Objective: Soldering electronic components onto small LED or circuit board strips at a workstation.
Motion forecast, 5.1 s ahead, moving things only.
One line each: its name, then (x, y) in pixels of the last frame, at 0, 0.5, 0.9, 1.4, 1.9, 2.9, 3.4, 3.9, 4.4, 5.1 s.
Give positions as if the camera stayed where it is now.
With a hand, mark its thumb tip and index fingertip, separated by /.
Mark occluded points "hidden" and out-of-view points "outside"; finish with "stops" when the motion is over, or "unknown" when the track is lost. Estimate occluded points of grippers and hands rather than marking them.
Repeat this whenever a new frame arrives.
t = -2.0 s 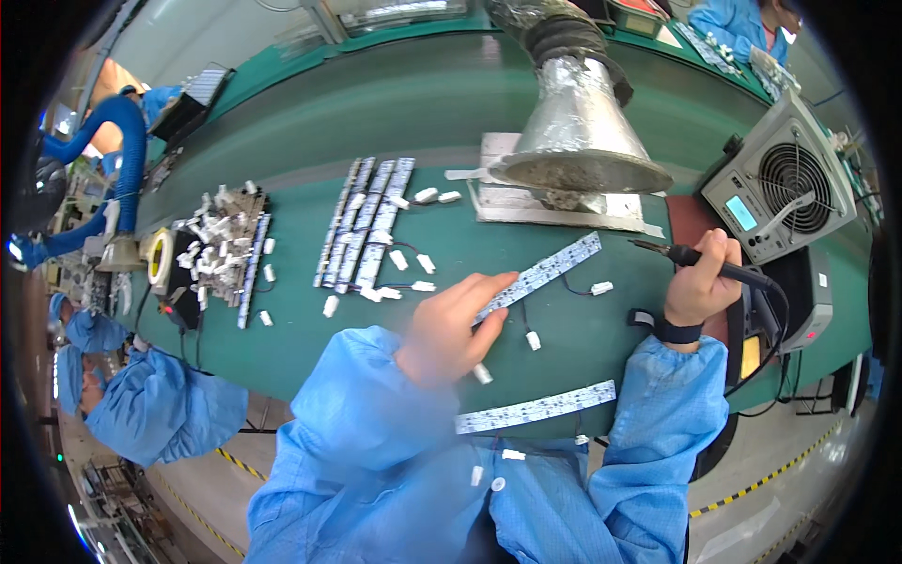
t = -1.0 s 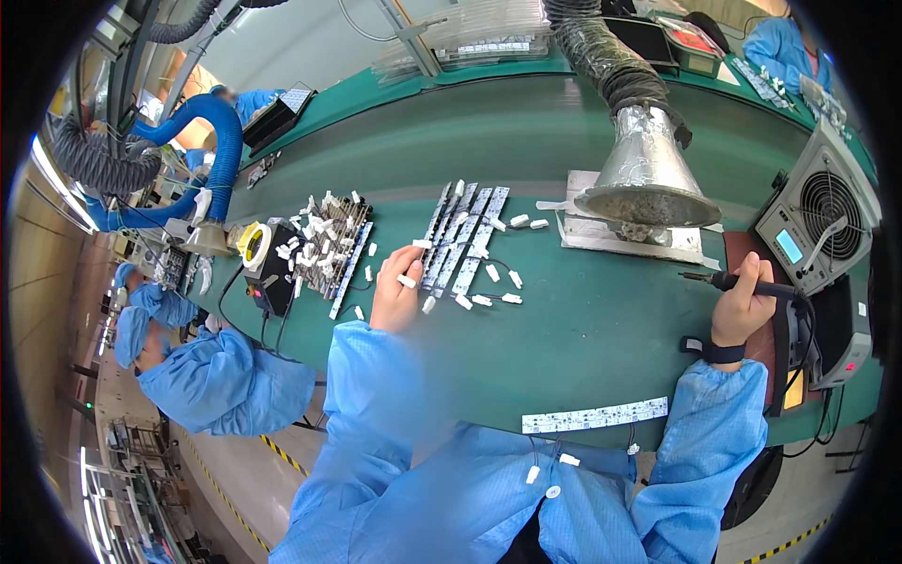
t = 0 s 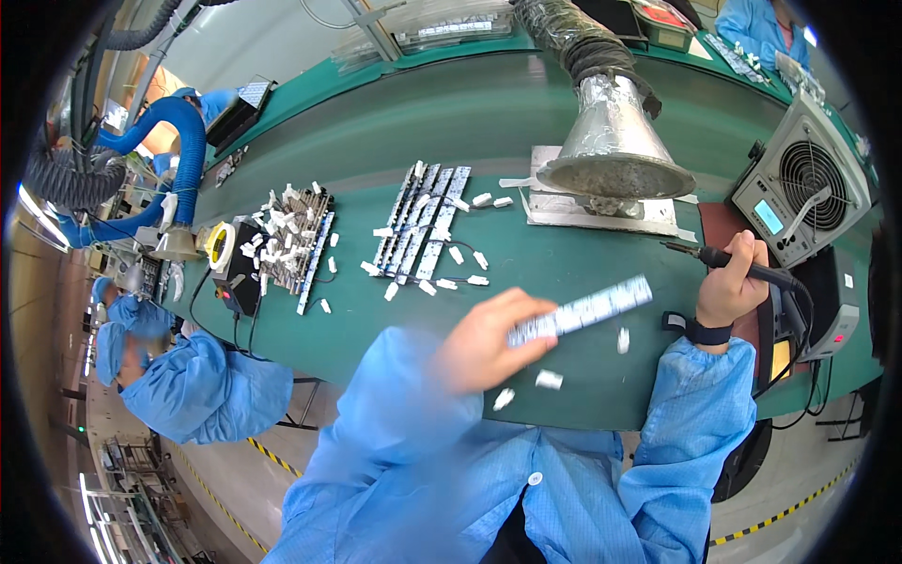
black soldering iron: (719, 258) (650, 317) (623, 321) (617, 320) (671, 296) (662, 288) (700, 266) (697, 265) (688, 260) (723, 239)
white LED strip with connectors: (581, 312) (579, 277) (578, 276) (577, 277) (578, 279) (580, 277) (580, 276) (583, 278) (573, 274) (574, 268)
left hand: (550, 344)/(554, 314) (548, 303)/(561, 273) (548, 306)/(562, 274) (547, 307)/(562, 275) (552, 313)/(565, 275) (549, 311)/(562, 277) (549, 312)/(560, 278) (551, 312)/(562, 279) (545, 312)/(556, 278) (536, 303)/(538, 264)
right hand: (745, 232)/(729, 260) (665, 291)/(659, 311) (619, 297)/(626, 309) (616, 298)/(621, 307) (687, 269)/(680, 296) (667, 261)/(668, 286) (717, 236)/(702, 261) (710, 231)/(696, 258) (704, 229)/(690, 253) (717, 219)/(706, 240)

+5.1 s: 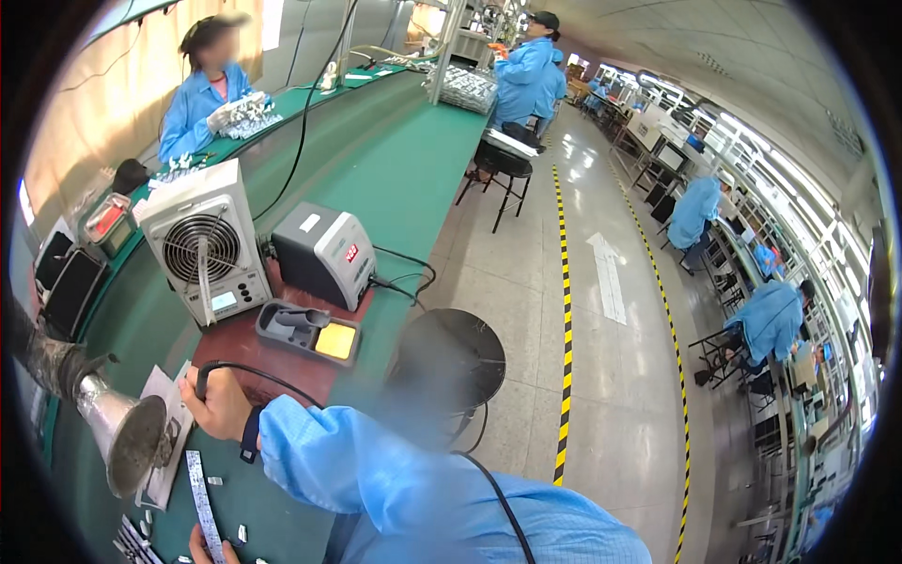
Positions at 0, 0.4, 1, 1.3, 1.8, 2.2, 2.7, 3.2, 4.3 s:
black soldering iron: (202, 381) (218, 384) (209, 404) (212, 405) (209, 412) (211, 412) (216, 399) stops
white LED strip with connectors: (203, 508) (212, 540) hidden outside hidden hidden hidden hidden hidden
small batch of LED strips: (137, 543) (137, 543) (137, 543) (137, 543) outside (77, 487) hidden hidden hidden
left hand: (226, 547)/(198, 530) outside/(213, 563) unknown
right hand: (182, 382)/(198, 397) (197, 380)/(208, 393) (189, 378)/(210, 399) (190, 381)/(211, 400) (188, 387)/(211, 407) (190, 390)/(211, 408) (198, 373)/(217, 391) stops

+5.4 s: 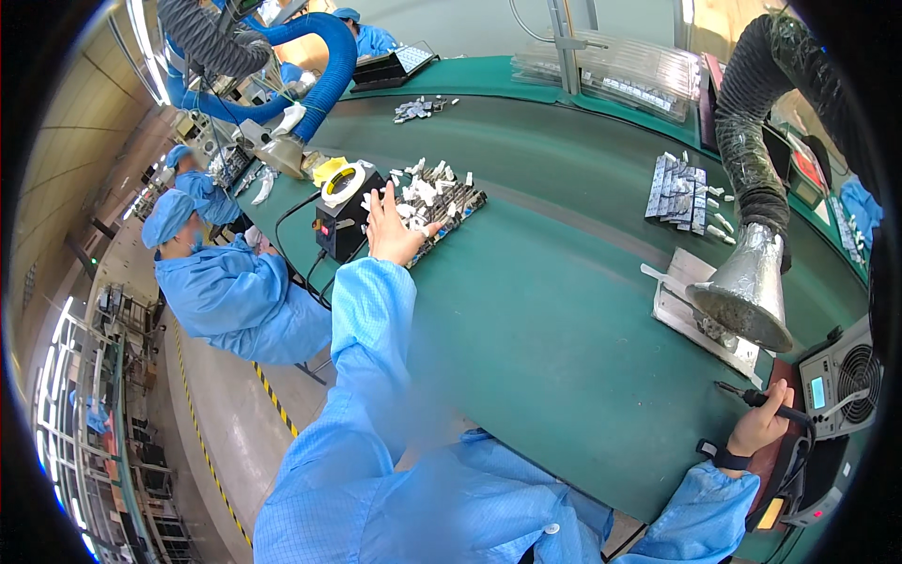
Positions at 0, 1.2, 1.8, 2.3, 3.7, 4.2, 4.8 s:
large batch of wired LED strips: (434, 209) (428, 214) (432, 212) (434, 213) (437, 210) (441, 206) (573, 352)
left hand: (436, 228)/(388, 183) (386, 229)/(358, 220) (393, 217)/(384, 208) (427, 257)/(394, 196) (445, 225)/(414, 191) (437, 220)/(421, 207) (535, 387)/(545, 373)

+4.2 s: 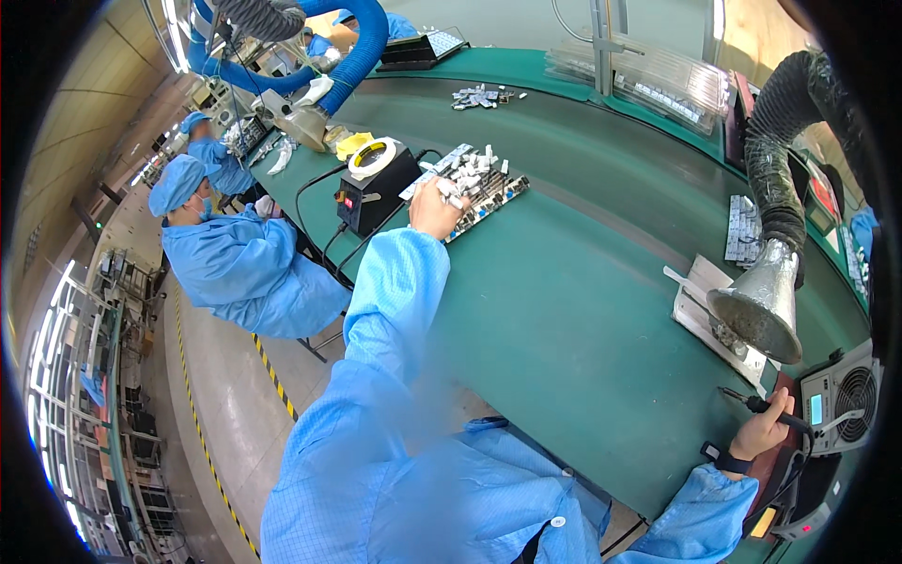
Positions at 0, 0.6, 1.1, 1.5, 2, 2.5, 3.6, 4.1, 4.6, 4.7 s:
black soldering iron: (765, 407) (768, 413) (774, 419) (778, 418) (777, 420) (778, 419) (779, 415) (777, 417) (782, 421) (789, 426)
large batch of wired LED strips: (468, 190) (594, 345) (660, 423) (656, 421) (656, 421) (656, 421) (643, 419) (650, 420) stops
white LED strip with connectors: hidden (589, 294) (686, 374) (695, 371) (697, 359) stops
left hand: (464, 203)/(448, 189) (556, 378)/(568, 364) (610, 458)/(659, 429) (658, 359)/(675, 338) (672, 348)/(682, 342) (670, 347)/(683, 344) (582, 459)/(614, 444) (577, 457)/(602, 462) (645, 495)/(693, 468) (626, 509)/(675, 492)
right hand: (784, 390)/(769, 407) (789, 395)/(774, 408) (798, 403)/(780, 416) (801, 405)/(784, 414) (800, 406)/(783, 416) (801, 406)/(784, 414) (801, 402)/(782, 413) (799, 402)/(782, 413) (805, 408)/(787, 418) (812, 415)/(795, 423)

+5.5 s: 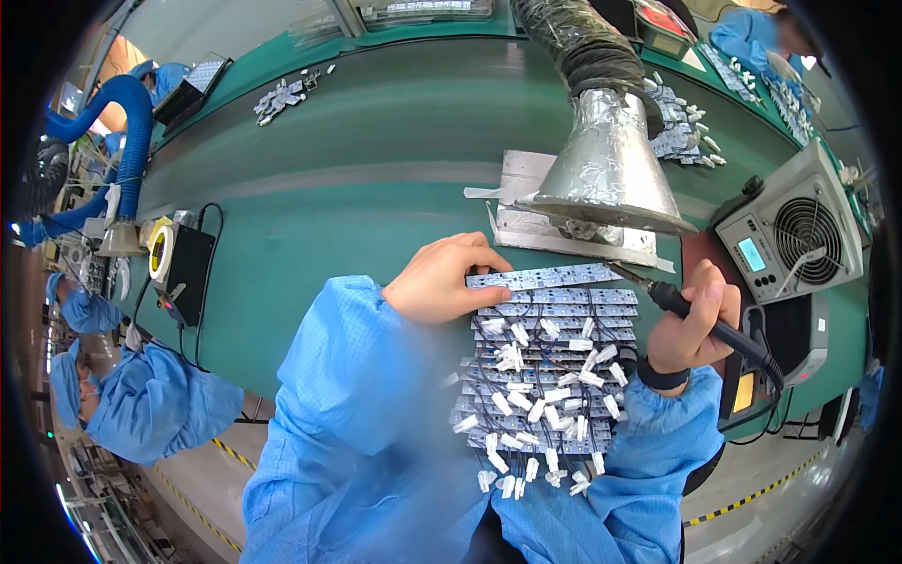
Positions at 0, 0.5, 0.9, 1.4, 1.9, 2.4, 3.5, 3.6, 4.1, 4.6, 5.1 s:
black soldering iron: (685, 307) (625, 337) (614, 330) (614, 331) (611, 330) (666, 306) (654, 307) (654, 307) (654, 306) (658, 305) (688, 287)
left hand: (502, 296)/(505, 269) (520, 307)/(527, 271) (518, 305)/(525, 270) (517, 305)/(525, 270) (514, 306)/(524, 270) (513, 300)/(519, 268) (510, 300)/(516, 266) (510, 300)/(516, 266) (510, 301)/(516, 265) (510, 300)/(517, 265) (498, 296)/(505, 262)
right hand: (711, 282)/(694, 309) (644, 318)/(635, 327) (626, 313)/(622, 320) (628, 314)/(622, 319) (635, 313)/(627, 322) (688, 277)/(674, 306) (671, 277)/(660, 304) (671, 277)/(661, 303) (671, 277)/(661, 302) (674, 273)/(663, 302) (712, 257)/(694, 281)

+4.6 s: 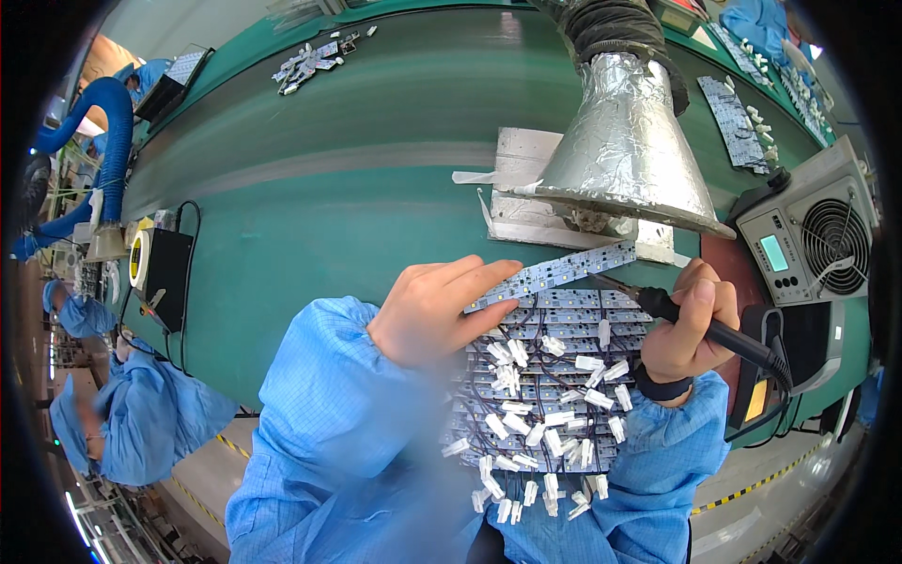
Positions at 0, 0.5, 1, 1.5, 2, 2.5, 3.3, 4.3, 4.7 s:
black soldering iron: (679, 316) (711, 292) (703, 289) (703, 289) (727, 277) (722, 275) (695, 353) (640, 360) (636, 358)
white LED strip with connectors: (554, 274) (544, 269) (544, 269) (544, 268) (511, 252) (363, 231) stops
left hand: (507, 304)/(514, 264) (492, 298)/(500, 260) (488, 298)/(498, 259) (488, 299)/(498, 260) (460, 280)/(464, 256) (373, 273)/(360, 243) (518, 317)/(519, 279) (515, 316)/(528, 278) (515, 316)/(529, 278)
right hand: (700, 280)/(685, 311) (740, 260)/(718, 285) (726, 254)/(705, 281) (724, 253)/(702, 277) (756, 248)/(730, 274) (750, 245)/(722, 269) (725, 333)/(704, 346) (659, 335)/(644, 346) (654, 334)/(640, 344)

